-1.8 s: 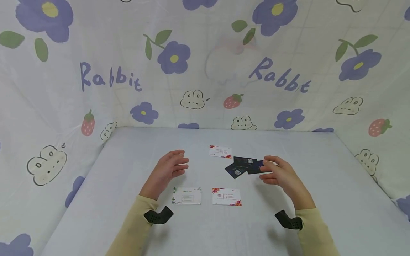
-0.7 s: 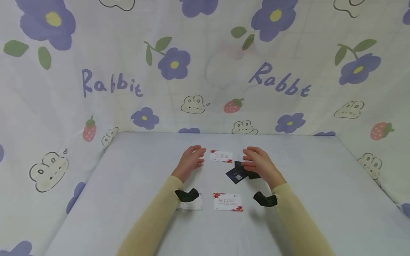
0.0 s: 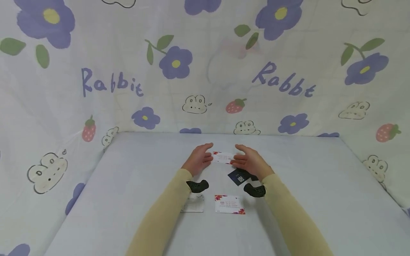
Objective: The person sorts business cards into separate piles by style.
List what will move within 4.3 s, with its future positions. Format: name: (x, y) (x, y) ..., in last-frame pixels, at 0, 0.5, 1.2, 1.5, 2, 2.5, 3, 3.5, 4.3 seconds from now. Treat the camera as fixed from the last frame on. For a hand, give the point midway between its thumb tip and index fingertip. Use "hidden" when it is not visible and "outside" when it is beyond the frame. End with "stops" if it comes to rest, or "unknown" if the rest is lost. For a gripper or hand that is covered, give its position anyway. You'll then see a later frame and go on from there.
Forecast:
white business card with red flowers: (223, 158) (224, 158) (222, 158) (222, 158) (221, 160) (225, 179) (231, 204) (230, 204) (228, 204)
left hand: (212, 144) (213, 143) (210, 145) (210, 145) (211, 146) (212, 161) (218, 182) stops
right hand: (238, 144) (241, 144) (240, 143) (238, 144) (238, 146) (243, 161) (248, 182) stops

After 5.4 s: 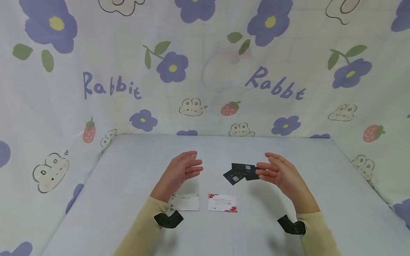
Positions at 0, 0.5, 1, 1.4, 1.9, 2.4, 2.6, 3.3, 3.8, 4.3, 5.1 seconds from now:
dark business card with QR code: (243, 169) (243, 169) (243, 169) (243, 169) (243, 169) (243, 169) (243, 167) (240, 167) (241, 167) (240, 167) (233, 171)
left hand: (200, 152) (193, 151) (194, 151) (207, 149) (230, 157) (231, 158) (230, 158) (227, 157) (226, 156) (225, 155) (225, 161)
right hand: (264, 153) (274, 152) (273, 153) (272, 150) (264, 155) (261, 156) (261, 155) (258, 156) (261, 154) (258, 156) (252, 158)

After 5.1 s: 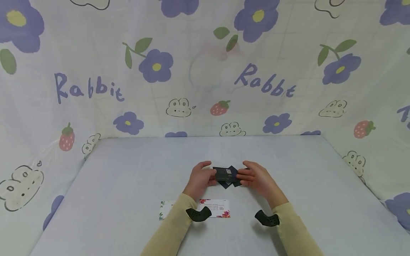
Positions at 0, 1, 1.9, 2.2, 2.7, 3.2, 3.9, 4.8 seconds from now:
dark business card with QR code: (224, 174) (237, 187) (249, 205) stops
left hand: (216, 163) (227, 177) (237, 183) (236, 182) (237, 182) (237, 183) (214, 161) (208, 158)
right hand: (244, 158) (244, 176) (257, 192) (257, 194) (259, 191) (258, 187) (268, 173) (275, 167)

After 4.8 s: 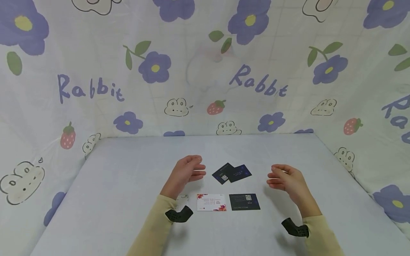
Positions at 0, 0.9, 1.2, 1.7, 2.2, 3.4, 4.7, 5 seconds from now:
dark business card with blue pattern: (239, 174) (239, 174) (239, 174) (239, 173) (240, 175) (246, 200) stops
left hand: (205, 155) (223, 163) (227, 163) unknown
right hand: (269, 163) (254, 155) (247, 155) (247, 154) (252, 156) (259, 179) (260, 151) (263, 151)

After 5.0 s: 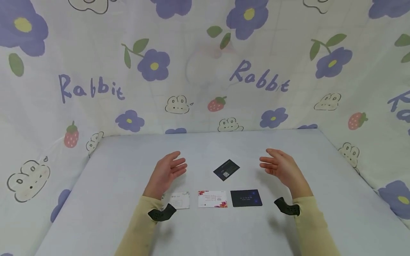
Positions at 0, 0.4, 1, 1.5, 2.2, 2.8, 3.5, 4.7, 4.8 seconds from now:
left hand: (184, 151) (186, 151) (187, 151) (187, 150) (190, 152) (211, 163) (207, 163) stops
right hand: (264, 147) (266, 147) (262, 148) (259, 149) (256, 149) (236, 146) (234, 149) (237, 155) (238, 155)

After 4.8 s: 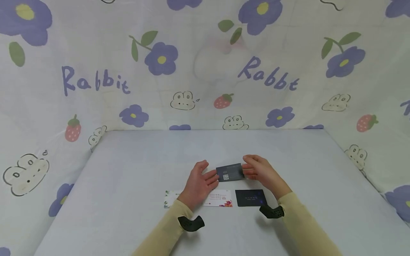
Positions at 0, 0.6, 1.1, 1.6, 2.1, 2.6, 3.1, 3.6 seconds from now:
dark business card with QR code: (230, 173) (237, 173) (251, 189) (252, 195) stops
left hand: (210, 160) (218, 159) (234, 171) (237, 177) (236, 178) (236, 179) (219, 160) (173, 140)
right hand: (243, 154) (254, 157) (267, 168) (266, 173) (266, 174) (266, 174) (267, 168) (268, 144)

